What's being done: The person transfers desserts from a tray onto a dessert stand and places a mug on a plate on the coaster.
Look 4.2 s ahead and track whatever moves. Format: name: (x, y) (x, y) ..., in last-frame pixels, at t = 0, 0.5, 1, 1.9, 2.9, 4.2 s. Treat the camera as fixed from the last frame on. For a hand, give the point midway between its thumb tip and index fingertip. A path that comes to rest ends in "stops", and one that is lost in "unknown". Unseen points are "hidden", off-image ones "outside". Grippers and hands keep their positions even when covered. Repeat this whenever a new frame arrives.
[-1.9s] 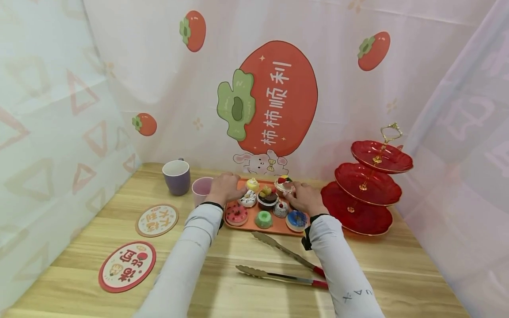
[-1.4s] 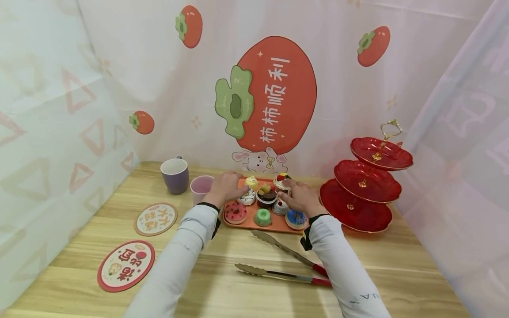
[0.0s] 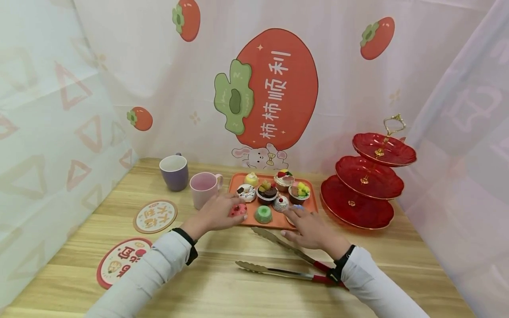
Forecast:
metal tongs with red handle: (292, 261) (292, 261) (292, 261) (293, 261) (294, 259) (298, 253)
left hand: (242, 210) (234, 225) (231, 233) (227, 239) (225, 238) (220, 229)
right hand: (279, 223) (289, 241) (297, 257) (309, 273) (310, 274) (317, 267)

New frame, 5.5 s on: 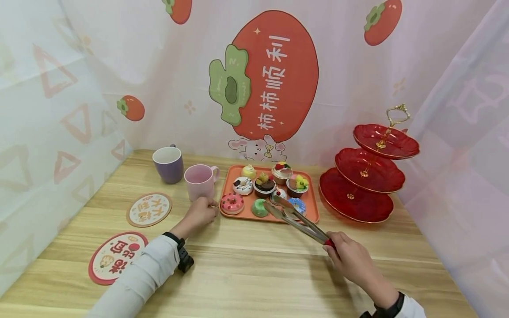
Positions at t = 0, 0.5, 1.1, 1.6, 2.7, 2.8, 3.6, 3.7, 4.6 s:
metal tongs with red handle: (302, 224) (300, 222) (302, 216) (299, 213) (287, 203) (287, 203) (286, 203) (286, 203) (294, 208)
right hand: (322, 244) (318, 241) (319, 238) (313, 234) (300, 224) (299, 222) (299, 224) (298, 224) (307, 233)

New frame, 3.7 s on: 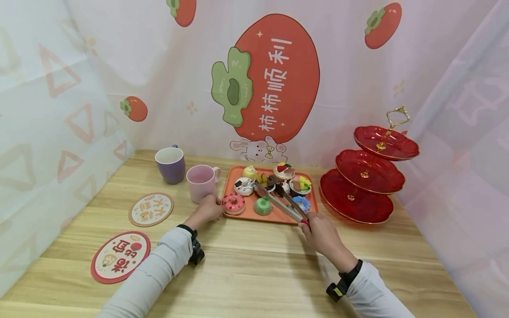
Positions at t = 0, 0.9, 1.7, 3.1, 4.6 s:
metal tongs with red handle: (287, 203) (295, 209) (314, 217) (347, 220) (356, 210)
chocolate cupcake with fruit topping: (266, 183) (272, 185) (289, 190) (325, 190) (337, 185)
right hand: (299, 224) (308, 233) (330, 244) (362, 250) (369, 235)

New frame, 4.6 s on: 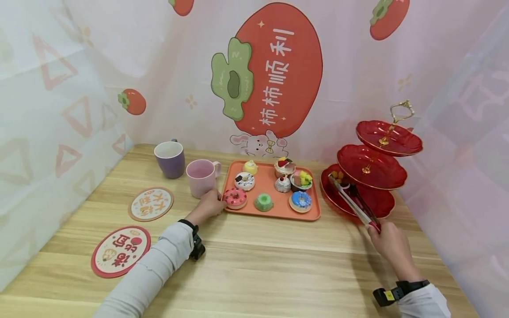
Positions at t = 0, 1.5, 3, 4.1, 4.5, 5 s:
metal tongs with red handle: (357, 206) (362, 214) (342, 215) (328, 208) (323, 203) (321, 203)
right hand: (370, 231) (375, 240) (356, 242) (341, 233) (336, 227) (332, 224)

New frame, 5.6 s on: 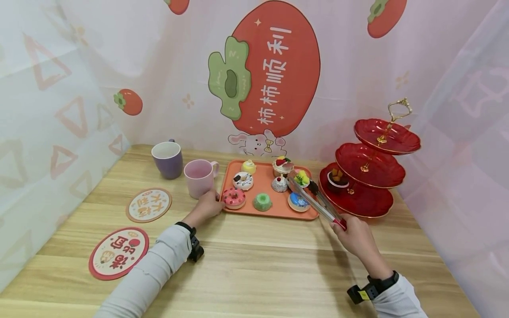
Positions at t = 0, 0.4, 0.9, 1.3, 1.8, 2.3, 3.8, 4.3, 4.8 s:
metal tongs with red handle: (320, 201) (321, 203) (323, 203) (333, 209) (346, 215) (361, 220) (391, 222) (393, 217) (389, 215)
cupcake with yellow and green topping: (300, 179) (301, 180) (303, 179) (311, 182) (321, 185) (336, 189) (370, 195) (375, 194) (374, 193)
right hand: (332, 225) (333, 226) (338, 227) (348, 233) (361, 242) (377, 245) (407, 244) (407, 241) (401, 242)

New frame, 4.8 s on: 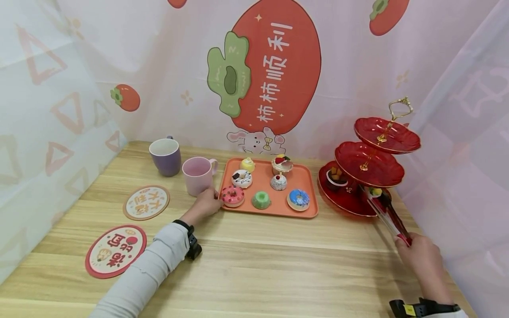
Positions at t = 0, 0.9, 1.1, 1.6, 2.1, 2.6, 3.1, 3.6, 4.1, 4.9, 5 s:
metal tongs with red handle: (388, 214) (388, 214) (388, 215) (388, 215) (390, 216) (393, 220) (391, 227) (387, 229) (375, 225) (348, 210) (346, 208)
right hand: (399, 241) (398, 242) (397, 244) (398, 244) (400, 244) (403, 249) (402, 257) (401, 257) (389, 250) (361, 231) (358, 228)

